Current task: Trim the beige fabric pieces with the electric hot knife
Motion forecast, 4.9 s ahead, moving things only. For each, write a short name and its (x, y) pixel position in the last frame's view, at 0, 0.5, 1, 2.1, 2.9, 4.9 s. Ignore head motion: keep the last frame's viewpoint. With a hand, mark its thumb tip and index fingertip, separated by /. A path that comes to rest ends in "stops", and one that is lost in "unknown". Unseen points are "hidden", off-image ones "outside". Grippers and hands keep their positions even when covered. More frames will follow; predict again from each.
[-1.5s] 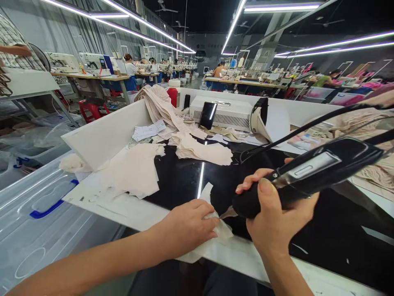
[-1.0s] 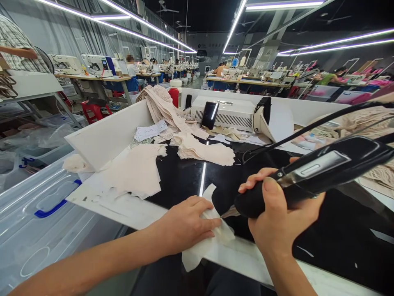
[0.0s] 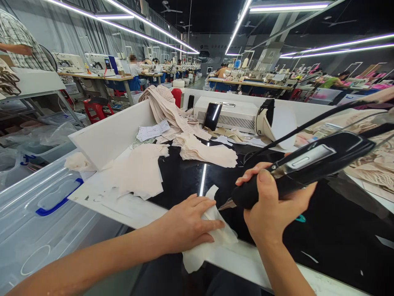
black electric hot knife: (299, 169) (295, 170) (306, 175) (298, 166) (312, 163) outside
beige fabric piece: (212, 235) (212, 235) (210, 238) (209, 238) (206, 238) (226, 274)
teal thread snips: (299, 219) (299, 219) (299, 219) (299, 219) (299, 219) (250, 246)
left hand: (213, 241)/(222, 225) (214, 246)/(225, 226) (212, 209)/(216, 209) (202, 217)/(209, 212) (201, 206)/(209, 203) (265, 277)/(225, 241)
right hand: (255, 164)/(283, 168) (252, 165)/(277, 168) (253, 170)/(276, 177) (239, 166)/(259, 167) (249, 157)/(270, 162) (233, 246)/(229, 253)

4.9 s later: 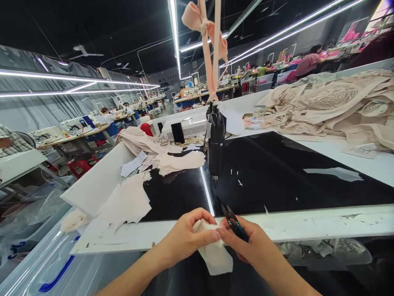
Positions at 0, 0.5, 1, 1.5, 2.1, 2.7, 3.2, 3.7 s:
beige fabric piece: (214, 252) (197, 252) stops
teal thread snips: (234, 223) (231, 230) (226, 235) (221, 240) (219, 238) stops
left hand: (229, 234)/(211, 227) (218, 242)/(208, 239) (216, 243)/(208, 241) (213, 240)/(207, 242) (212, 240)/(205, 241) (211, 241)/(208, 243) stops
right hand: (210, 225)/(219, 237) (234, 229)/(221, 227) unknown

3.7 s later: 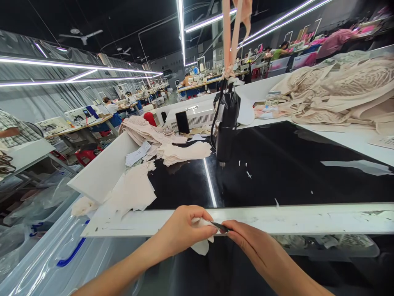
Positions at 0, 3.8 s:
beige fabric piece: (202, 243) (191, 157)
left hand: (217, 231)/(212, 233) (173, 159)/(173, 161)
right hand: (227, 225)/(214, 230) (211, 154)/(202, 156)

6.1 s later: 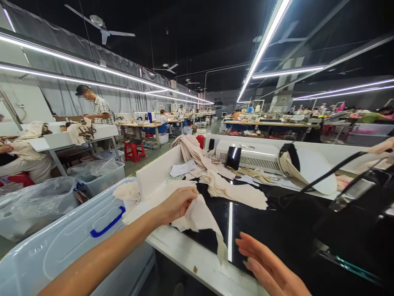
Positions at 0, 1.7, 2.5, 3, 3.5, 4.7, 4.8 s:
black electric hot knife: (351, 212) (351, 212) (351, 212) (351, 212) (354, 197) (329, 194) (330, 194)
beige fabric piece: hidden (223, 257) (244, 245) (250, 260) (244, 267) stops

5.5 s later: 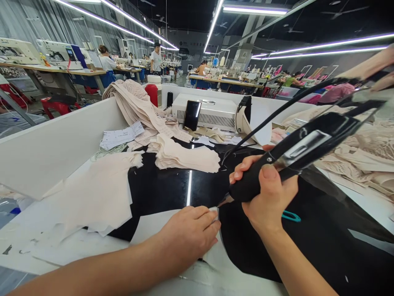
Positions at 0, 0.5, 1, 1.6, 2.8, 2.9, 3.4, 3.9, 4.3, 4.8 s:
black electric hot knife: (293, 155) (293, 158) (288, 159) (282, 159) (318, 179) (317, 179) (330, 176) (318, 178) (316, 179) (313, 186)
beige fabric piece: (185, 233) (184, 233) (184, 233) (182, 233) (162, 209) (162, 209) (162, 207) stops
left hand: (218, 234)/(216, 225) (215, 234)/(215, 225) (216, 231)/(214, 226) (216, 228)/(215, 225) (220, 245)/(219, 228) (220, 243)/(218, 227) (218, 243)/(219, 225) (219, 243)/(219, 226) (219, 241)/(218, 225) (212, 226)/(217, 223)
right hand: (259, 159)/(260, 159) (256, 163)/(262, 155) (254, 162)/(260, 158) (247, 163)/(253, 159) (279, 185)/(277, 173) (277, 184)/(277, 173) (287, 178)/(287, 167) (280, 180)/(282, 173) (281, 180)/(283, 173) (276, 187)/(279, 179)

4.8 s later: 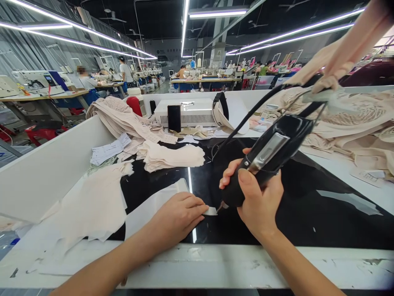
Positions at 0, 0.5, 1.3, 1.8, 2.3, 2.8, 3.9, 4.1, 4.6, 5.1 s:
black electric hot knife: (267, 160) (272, 161) (248, 153) (266, 150) (259, 155) (252, 159) (256, 143) (239, 140) (229, 142) (215, 142)
beige fabric piece: (157, 206) (157, 205) (157, 205) (157, 205) (157, 205) (158, 206) (188, 196) (185, 206) (173, 217) (172, 217)
left hand: (205, 214)/(209, 212) (199, 207)/(202, 212) (202, 209)/(203, 214) (202, 210)/(203, 214) (202, 209)/(202, 214) (202, 210)/(204, 214) (183, 198)/(186, 201) (180, 203)/(181, 211) (191, 205)/(196, 189) (187, 208)/(189, 194)
right hand: (234, 166)/(242, 160) (238, 169)/(249, 156) (221, 160)/(230, 157) (232, 157)/(240, 153) (230, 158)/(241, 156) (221, 165)/(234, 155) (231, 146)/(243, 149) (217, 148)/(230, 149) (209, 148)/(218, 148) (195, 150)/(206, 149)

